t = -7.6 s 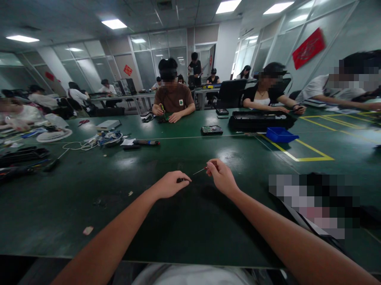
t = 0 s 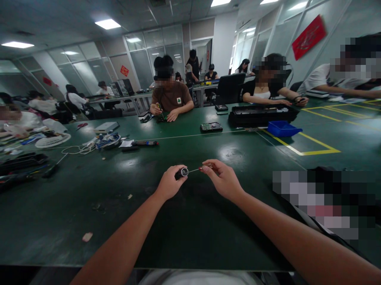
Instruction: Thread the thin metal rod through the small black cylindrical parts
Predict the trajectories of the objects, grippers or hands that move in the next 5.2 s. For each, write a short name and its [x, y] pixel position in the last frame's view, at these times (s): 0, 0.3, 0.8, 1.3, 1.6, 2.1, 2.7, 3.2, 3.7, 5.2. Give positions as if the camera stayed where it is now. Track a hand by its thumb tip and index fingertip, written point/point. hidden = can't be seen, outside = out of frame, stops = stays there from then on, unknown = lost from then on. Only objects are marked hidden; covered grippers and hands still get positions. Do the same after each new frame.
right hand: [204, 167]/[202, 164] [204, 166]/[203, 164] [202, 173]/[198, 170] [206, 166]/[203, 165] [206, 167]/[202, 164] [204, 168]/[201, 165] [205, 165]/[203, 168] [211, 158]/[210, 164] [207, 161]/[206, 163] [204, 169]/[202, 166]

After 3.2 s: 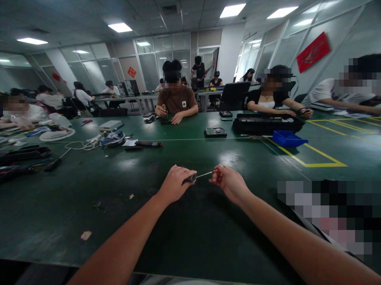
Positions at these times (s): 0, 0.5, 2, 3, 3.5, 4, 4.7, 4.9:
right hand: [217, 163]/[215, 169] [213, 165]/[212, 168] [210, 173]/[208, 170] [208, 174]/[208, 175] [210, 171]/[209, 172] [214, 165]/[212, 170] [210, 172]/[209, 174] [211, 172]/[207, 174]

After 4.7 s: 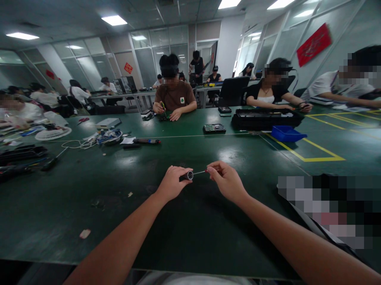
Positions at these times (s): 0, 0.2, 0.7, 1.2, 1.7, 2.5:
thin metal rod with red grip: [201, 172] [201, 172] [200, 174] [203, 169] [203, 171] [209, 161]
left hand: [191, 181]/[194, 171] [190, 180]/[193, 170] [190, 181]/[193, 171] [187, 176]/[193, 169] [182, 172]/[190, 166] [197, 184]/[194, 177]
right hand: [208, 168]/[208, 170] [210, 169]/[206, 171] [210, 167]/[205, 170] [215, 161]/[212, 167] [214, 162]/[211, 167] [220, 157]/[219, 159]

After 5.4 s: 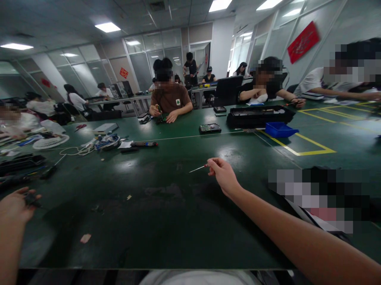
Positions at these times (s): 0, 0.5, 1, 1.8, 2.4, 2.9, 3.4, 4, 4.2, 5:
black cylindrical part with silver rim: hidden [37, 197] [48, 190] [165, 159] [179, 172] [180, 173] [179, 173] [181, 176] stops
right hand: [208, 160]/[207, 163] [208, 160]/[206, 163] [206, 161]/[206, 165] [207, 160]/[207, 166] [205, 166]/[202, 164] [203, 168]/[200, 166] [203, 169]/[200, 167] [202, 171]/[198, 171] [202, 168]/[198, 171] [202, 172]/[201, 168]

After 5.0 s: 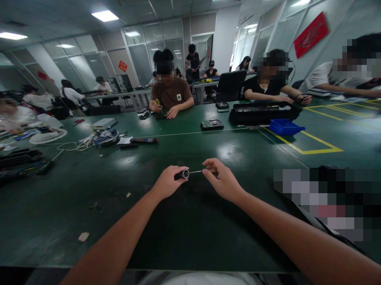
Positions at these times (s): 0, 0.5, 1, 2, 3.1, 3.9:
right hand: [204, 170]/[203, 166] [205, 170]/[202, 167] [203, 171]/[201, 167] [208, 161]/[208, 164] [206, 168]/[202, 164] [206, 165]/[201, 172]

